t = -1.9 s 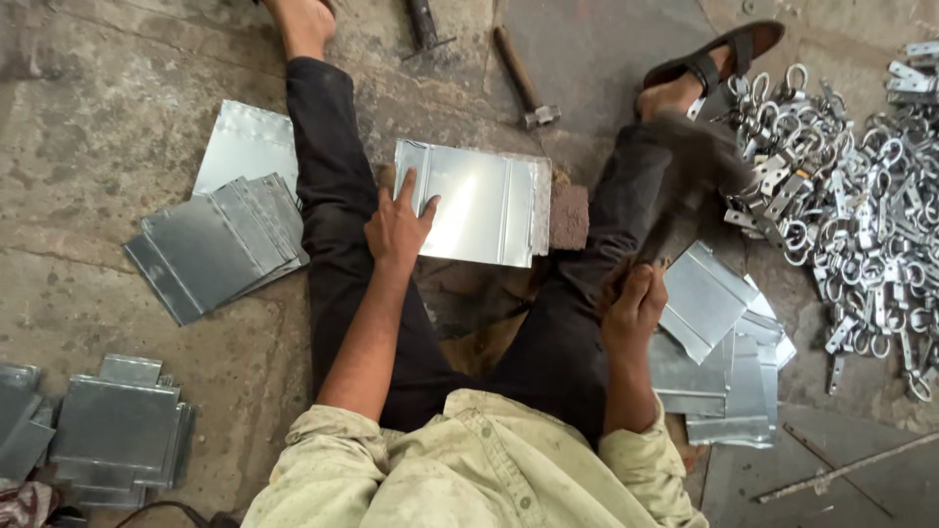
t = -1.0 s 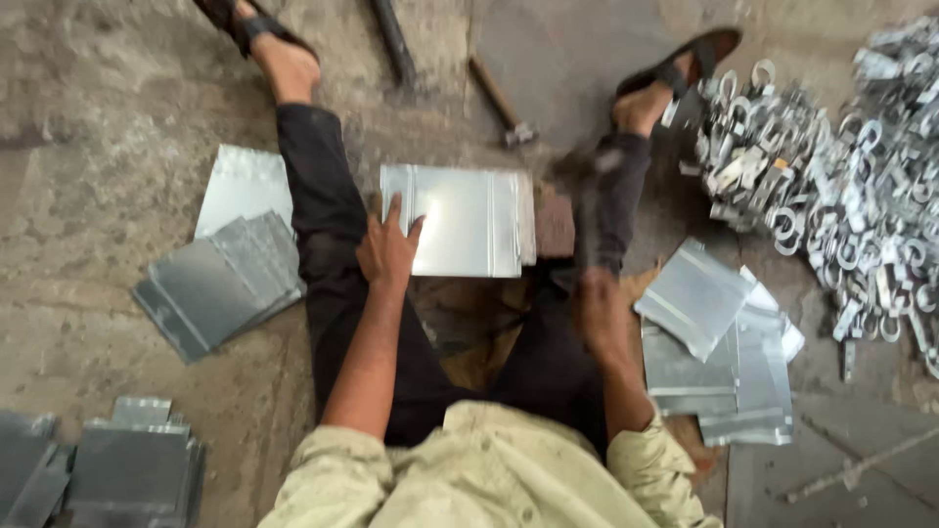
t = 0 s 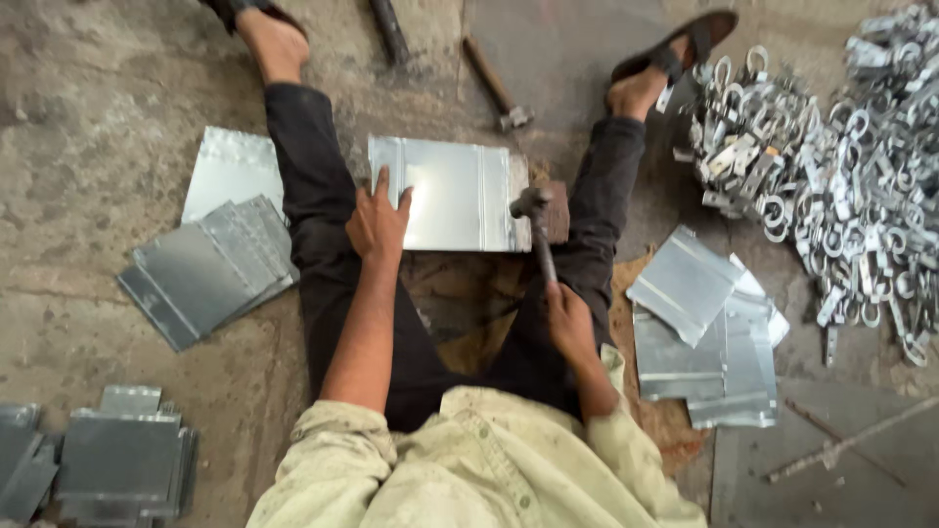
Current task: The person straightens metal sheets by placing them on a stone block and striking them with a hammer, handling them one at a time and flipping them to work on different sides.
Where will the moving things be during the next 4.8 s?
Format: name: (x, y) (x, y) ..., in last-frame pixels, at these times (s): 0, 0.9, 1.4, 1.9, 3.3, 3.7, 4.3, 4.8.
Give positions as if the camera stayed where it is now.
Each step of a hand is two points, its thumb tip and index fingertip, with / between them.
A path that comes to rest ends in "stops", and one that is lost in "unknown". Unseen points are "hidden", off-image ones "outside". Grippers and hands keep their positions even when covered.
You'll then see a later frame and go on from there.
shiny ribbed metal sheet: (443, 195) (431, 184) (425, 183) (450, 196) (483, 234) (482, 237) (479, 238) (460, 175)
dark-handled ball-peen hammer: (541, 242) (653, 240) (533, 217) (578, 222) (646, 188) (609, 166) (559, 188) (581, 224)
left hand: (411, 193)/(383, 170) (401, 176)/(372, 156) (397, 181)/(369, 159) (416, 212)/(398, 192) (455, 241)/(424, 210) (453, 242)/(424, 209) (447, 243)/(416, 215) (435, 195)/(409, 195)
right hand: (551, 284)/(548, 297) (601, 290)/(595, 276) (543, 254)/(545, 263) (578, 270)/(563, 287) (615, 237)/(623, 211) (603, 237)/(609, 214) (572, 233)/(576, 217) (584, 251)/(571, 256)

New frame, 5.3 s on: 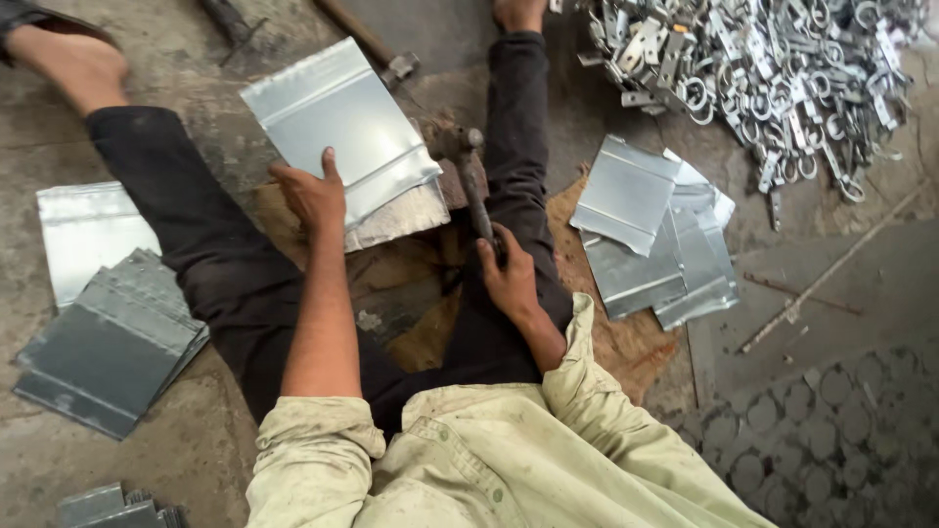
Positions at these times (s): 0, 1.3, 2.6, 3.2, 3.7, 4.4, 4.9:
shiny ribbed metal sheet: (340, 135) (361, 118) (358, 118) (362, 129) (362, 126) (348, 136) (350, 141)
dark-handled ball-peen hammer: (471, 188) (450, 217) (493, 172) (470, 198) (514, 189) (452, 208) (505, 175)
left hand: (332, 155)/(275, 165) (335, 113)/(295, 120) (333, 117)/(292, 124) (332, 118)/(287, 128) (336, 127)/(287, 138) (322, 139)/(276, 151) (322, 143)/(287, 156)
right hand: (482, 241)/(491, 225) (476, 275)/(469, 287) (520, 245)/(506, 260) (494, 240)/(488, 261) (514, 231)/(507, 233) (527, 232)/(508, 244) (508, 224)/(500, 237)

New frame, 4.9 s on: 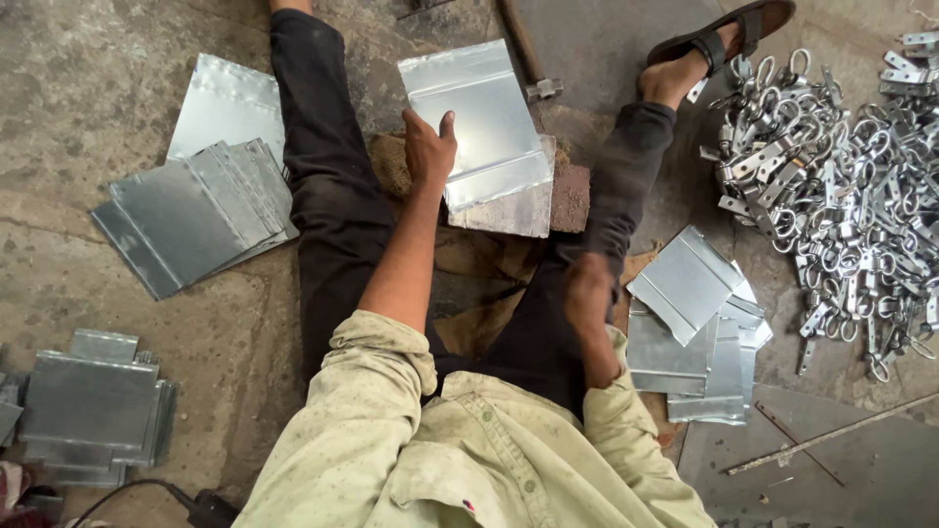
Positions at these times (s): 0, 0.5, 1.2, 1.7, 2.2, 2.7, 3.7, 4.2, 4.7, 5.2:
shiny ribbed metal sheet: (475, 125) (472, 127) (452, 139) (457, 158) (447, 162) (447, 163) (447, 174) (450, 172) (453, 169) (454, 177)
dark-handled ball-peen hammer: (613, 213) (585, 205) (552, 203) (547, 213) (544, 214) (849, 461) (555, 237) (698, 275) (850, 258) (752, 165)
left hand: (452, 116)/(414, 113) (451, 117)/(413, 113) (431, 154)/(398, 167) (404, 139)/(348, 87) (418, 174)/(365, 167) (415, 166)/(371, 156) (418, 176)/(371, 164) (421, 177)/(370, 164) stops
right hand: (598, 256)/(581, 265) (587, 247)/(578, 266) (553, 250)/(548, 268) (552, 254)/(552, 248) (548, 254)/(547, 271) (779, 415)/(727, 386) (559, 281)/(553, 294) (638, 293)/(615, 267) (751, 299)/(704, 277) (710, 264)/(671, 267)

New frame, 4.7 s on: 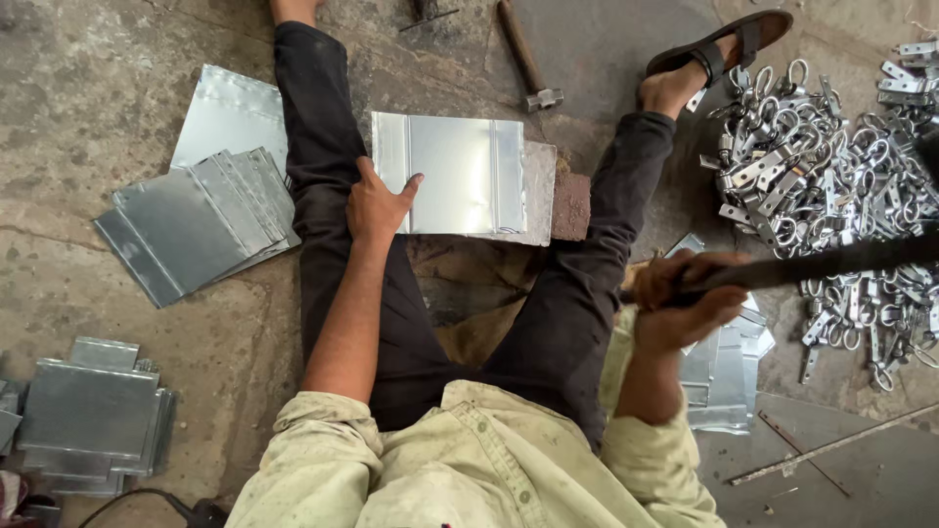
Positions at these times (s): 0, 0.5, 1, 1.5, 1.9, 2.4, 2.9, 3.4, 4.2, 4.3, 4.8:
shiny ribbed metal sheet: (449, 175) (451, 182) (454, 181) (458, 185) (458, 188) (457, 192) (456, 190) (460, 194) (439, 166) (439, 167) (432, 158)
dark-handled ball-peen hammer: (829, 264) (736, 173) (581, 204) (568, 227) (836, 263) (681, 172) (578, 214) (602, 215) (595, 212) (644, 209) (580, 236)
left hand: (420, 179)/(369, 164) (422, 186)/(369, 171) (423, 186)/(367, 163) (429, 190)/(379, 172) (427, 191)/(376, 172) (428, 196)/(377, 178) (426, 193)/(369, 164) (431, 196)/(375, 171) (409, 171)/(360, 163) (407, 171)/(359, 162) (377, 165)/(351, 166)
right hand: (735, 303)/(691, 281) (697, 269)/(660, 272) (592, 254)/(582, 272) (579, 269)/(570, 271) (754, 298)/(697, 280) (663, 254)/(628, 278) (588, 259)/(578, 278) (588, 254)/(578, 255) (604, 283)/(582, 296) (634, 292)/(605, 297) (575, 286)/(563, 301)

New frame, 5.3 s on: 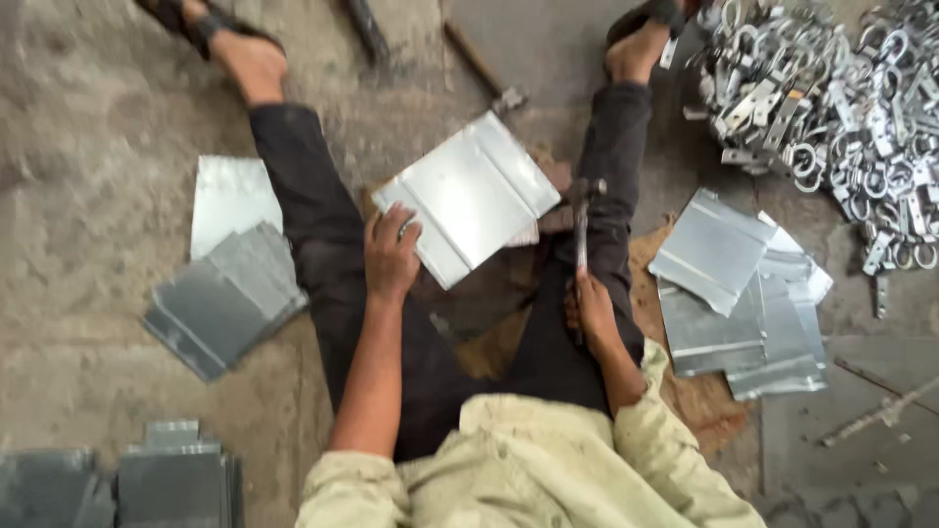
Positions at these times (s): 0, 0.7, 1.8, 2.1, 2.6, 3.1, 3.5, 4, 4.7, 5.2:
shiny ribbed metal sheet: (467, 199) (469, 190) (450, 196) (443, 192) (441, 185) (437, 187) (429, 178) stops
dark-handled ball-peen hammer: (581, 227) (596, 221) (572, 155) (552, 158) (542, 190) (556, 186) (569, 191) (543, 211) (544, 229) (717, 331)
left hand: (410, 234)/(416, 225) (430, 232)/(404, 220) (420, 209)/(372, 200) (413, 204)/(364, 195) (412, 199)/(366, 191) (408, 199)/(363, 196) (401, 200)/(358, 197) (399, 193)/(355, 189) (412, 189)/(362, 184) (412, 193)/(361, 189)
right hand: (582, 269)/(571, 289) (586, 264)/(577, 277) (579, 218)/(575, 228) (566, 212)/(565, 226) (547, 231)/(551, 240) (570, 243)/(572, 253) (573, 245)/(574, 254) (565, 254)/(571, 265) (554, 282)/(550, 298) (701, 346)/(696, 305)

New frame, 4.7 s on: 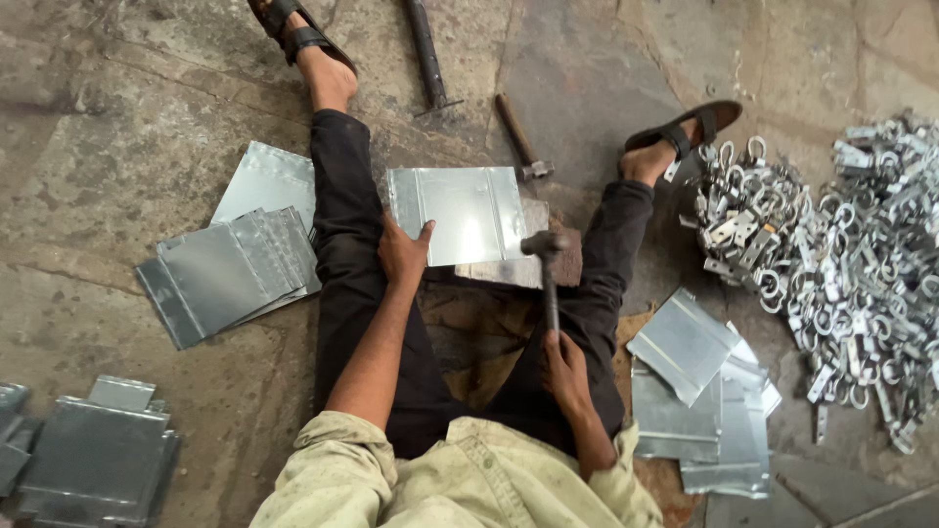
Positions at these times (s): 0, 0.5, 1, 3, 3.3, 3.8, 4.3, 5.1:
shiny ribbed metal sheet: (456, 216) (456, 215) (459, 217) (461, 223) (462, 223) (460, 232) stops
dark-handled ball-peen hammer: (549, 283) (705, 390) (826, 396) (774, 287) (613, 283) (800, 357) (615, 231) (803, 298)
left hand: (434, 223)/(388, 207) (433, 226)/(385, 211) (435, 226)/(388, 209) (434, 236)/(390, 225) (434, 235)/(392, 223) (436, 243)/(395, 232) stops
right hand: (550, 332)/(542, 349) (689, 403)/(689, 364) (770, 399)/(718, 355) (713, 318)/(693, 309) (594, 323)/(583, 318) (721, 367)/(678, 335) (609, 309)/(590, 326) (717, 336)/(676, 322)

